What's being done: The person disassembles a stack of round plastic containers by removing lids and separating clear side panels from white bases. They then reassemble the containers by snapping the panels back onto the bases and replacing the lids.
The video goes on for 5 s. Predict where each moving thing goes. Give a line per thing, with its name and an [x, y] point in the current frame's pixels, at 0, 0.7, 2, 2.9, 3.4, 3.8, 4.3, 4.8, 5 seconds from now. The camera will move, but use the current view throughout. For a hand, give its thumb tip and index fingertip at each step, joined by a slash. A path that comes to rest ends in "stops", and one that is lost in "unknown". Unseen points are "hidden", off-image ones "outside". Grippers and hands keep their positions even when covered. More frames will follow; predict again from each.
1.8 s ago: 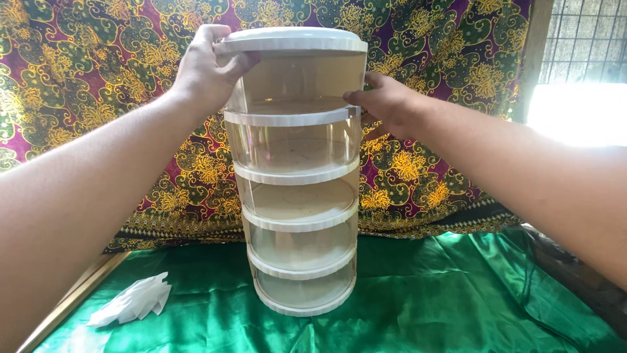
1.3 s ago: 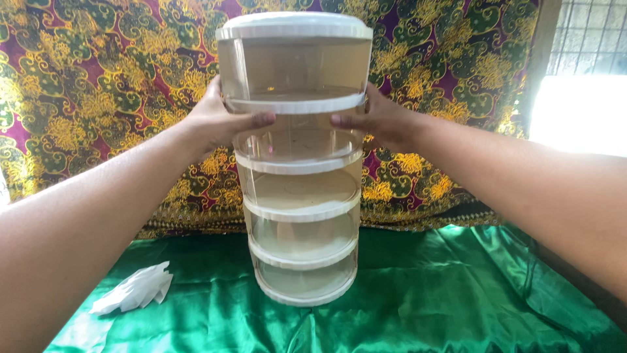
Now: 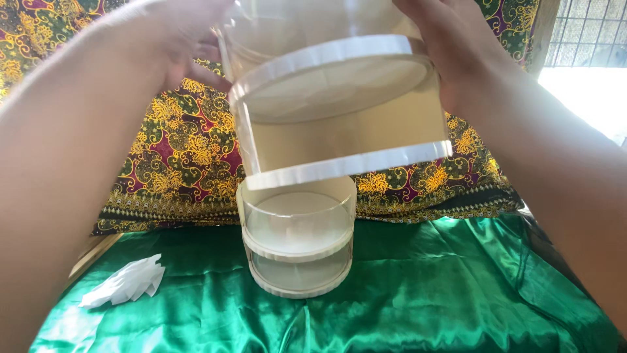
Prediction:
three-tier container stack with lid: [333, 83] [424, 99] [451, 220] [444, 220] stops
clear curved plastic panel: [297, 236] [297, 236] [297, 236] [295, 250] [292, 247] [294, 251] [282, 248] [248, 267] [226, 291]
left hand: [270, 1]/[264, 21] [349, 33]/[332, 36] [412, 220]/[385, 182] [269, 213]/[256, 229] [260, 216]/[245, 224] [256, 221]/[246, 229] [237, 219]/[232, 229] [203, 256]/[204, 258] [183, 279]/[184, 278]
right hand: outside [525, 29]/[505, 2] [524, 187]/[499, 186] [338, 248]/[341, 220] [342, 238]/[353, 208] [333, 237]/[342, 219] [342, 224]/[346, 205] [330, 255]/[333, 236] [334, 249]/[339, 260]

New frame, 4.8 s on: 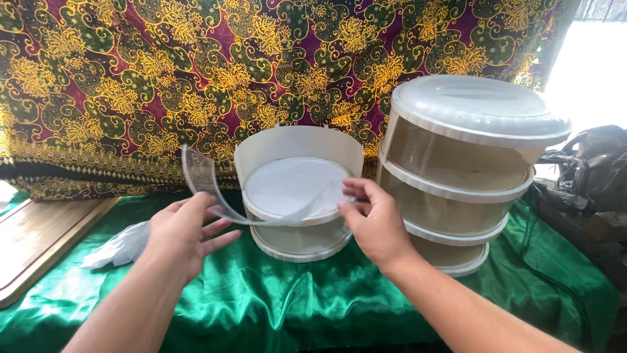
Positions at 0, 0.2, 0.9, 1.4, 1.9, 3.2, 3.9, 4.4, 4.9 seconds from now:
white round tray with cream half wall: [298, 176] [298, 176] [306, 174] [298, 151] [295, 121] [307, 205] [307, 205] [307, 205] [300, 195]
white round tray with cream half wall: [300, 238] [300, 238] [301, 239] [292, 230] [229, 188] [298, 272] stops
clear curved plastic panel: [257, 211] [232, 235] [236, 259] [236, 259] [201, 248] [163, 226] stops
clear curved plastic panel: [300, 243] [300, 243] [299, 243] [294, 235] [244, 212] [295, 283] stops
left hand: [209, 200]/[209, 203] [188, 223]/[189, 222] [190, 215]/[172, 203] [216, 218]/[167, 205] [179, 225]/[176, 229] [248, 218]/[238, 215] [246, 218]/[237, 220] [236, 242]/[235, 230] [248, 230]/[238, 224]
right hand: [340, 203]/[343, 186] [342, 199]/[345, 212] [336, 208]/[331, 218] [344, 191]/[330, 192] [359, 178]/[327, 191] [277, 240]/[280, 221] [278, 266]/[262, 250] [231, 234]/[250, 218] [252, 189]/[249, 194]

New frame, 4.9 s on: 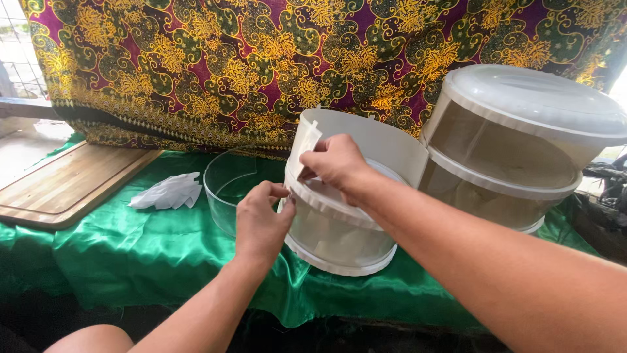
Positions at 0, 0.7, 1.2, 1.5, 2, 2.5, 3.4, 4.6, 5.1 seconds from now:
white round tray with cream half wall: [358, 169] [348, 163] [346, 175] [345, 177] [346, 164] [343, 159] [335, 169] [343, 166] [351, 176]
left hand: [294, 198]/[284, 191] [267, 209]/[266, 207] [271, 179]/[276, 181] [268, 178]/[272, 183] [274, 169]/[283, 172] [269, 147]/[284, 156] [290, 184]/[287, 178] [249, 160]/[267, 183] [280, 181]/[285, 189]
right hand: [302, 159]/[298, 164] [290, 153]/[289, 160] [294, 173]/[293, 176] [408, 191]/[411, 183] [401, 184]/[398, 194] [415, 173]/[400, 178] [396, 203]/[394, 198] [389, 205]/[402, 163] [393, 205]/[388, 200]

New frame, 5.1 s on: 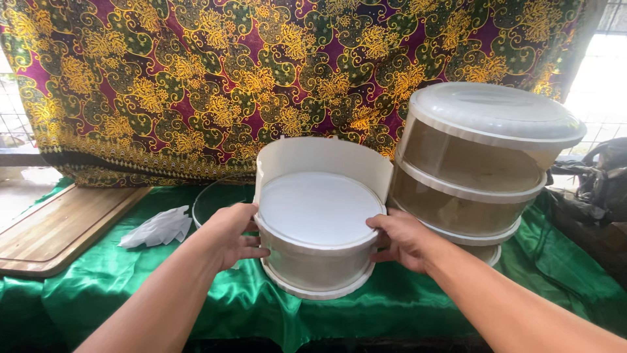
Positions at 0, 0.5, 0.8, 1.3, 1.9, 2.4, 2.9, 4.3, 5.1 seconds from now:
white round tray with cream half wall: [321, 196] [313, 201] [314, 203] [316, 203] [321, 203] [320, 203] [306, 199] [247, 131] [248, 131]
white round tray with cream half wall: [317, 267] [317, 133] [317, 140] [325, 144] [321, 142] [324, 143] [338, 143] [308, 173] [306, 168]
clear curved plastic panel: [317, 275] hidden hidden hidden hidden hidden hidden [282, 197] [282, 197]
left hand: [256, 206]/[263, 213] [246, 163]/[274, 191] [251, 168]/[266, 185] [260, 169]/[261, 183] [335, 184]/[312, 152] [329, 183]/[305, 151] [291, 181]/[232, 189] [258, 59]/[246, 90] [252, 58]/[234, 92]
right hand: [366, 218]/[363, 214] [371, 219]/[385, 179] [392, 223]/[385, 198] [350, 145]/[354, 126] [330, 119]/[331, 130] [320, 117]/[323, 130] [343, 116]/[347, 130] [331, 138]/[327, 142] [333, 140]/[330, 143]

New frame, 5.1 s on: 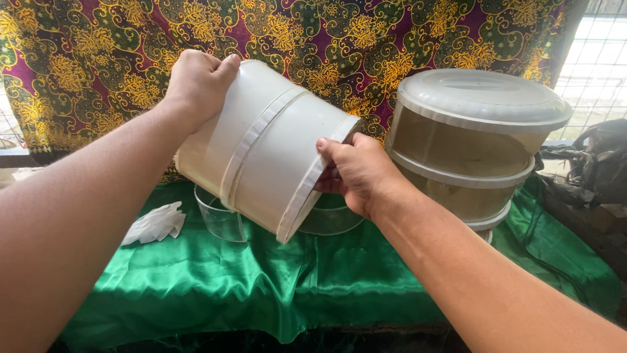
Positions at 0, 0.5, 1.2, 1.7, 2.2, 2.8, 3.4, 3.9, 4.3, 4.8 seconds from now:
white round tray with cream half wall: [235, 132] [225, 127] [167, 98] [167, 156] [202, 172] [205, 209] [145, 186] [218, 171] [230, 180] [208, 174]
white round tray with cream half wall: [292, 169] [301, 172] [319, 174] [329, 181] [341, 183] [348, 210] [350, 214] [339, 203] [333, 208] [320, 219]
left hand: [237, 59]/[221, 94] [210, 41]/[205, 73] [110, 79]/[149, 80] [76, 80]/[106, 102] [211, 159]/[183, 152] [248, 225]/[230, 221] [187, 180]/[168, 161] [242, 178]/[233, 160] [249, 188]/[237, 167] [197, 127]/[261, 176]
right hand: [320, 139]/[318, 142] [336, 142]/[332, 141] [374, 155]/[355, 147] [382, 164]/[365, 157] [399, 170]/[378, 163] [423, 204]/[397, 192] [425, 208]/[400, 196] [420, 206]/[393, 190] [413, 208]/[386, 198] [400, 210]/[372, 200]

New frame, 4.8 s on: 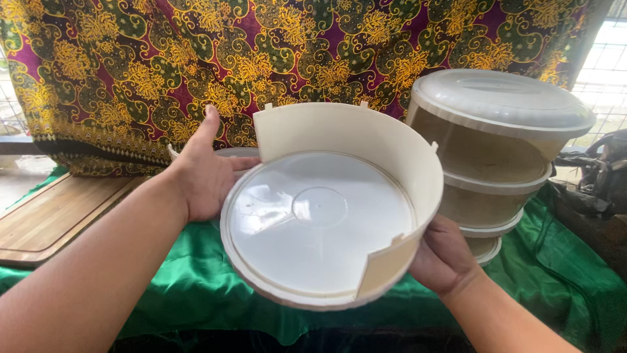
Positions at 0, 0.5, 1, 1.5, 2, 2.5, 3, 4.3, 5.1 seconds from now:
white round tray with cream half wall: [233, 157] [233, 157] [233, 157] [233, 157] [233, 157] [236, 165] [222, 162] [245, 137] [269, 151]
white round tray with cream half wall: [328, 211] [322, 230] [324, 231] [318, 202] [323, 215] [327, 230] [329, 225] [470, 48] [486, 61]
left hand: [208, 110]/[270, 164] [232, 151]/[272, 221] [228, 157]/[255, 215] [213, 160]/[251, 187] [207, 159]/[208, 200] [204, 145]/[213, 160] [178, 152]/[160, 181] [236, 146]/[217, 169] [255, 164]/[231, 179]
right hand: [412, 205]/[383, 194] [412, 151]/[367, 173] [401, 169]/[370, 173] [444, 159]/[369, 180] [384, 242]/[376, 232] [389, 264]/[381, 243] [393, 259]/[385, 237] [548, 58]/[540, 59] [566, 68]/[589, 78]

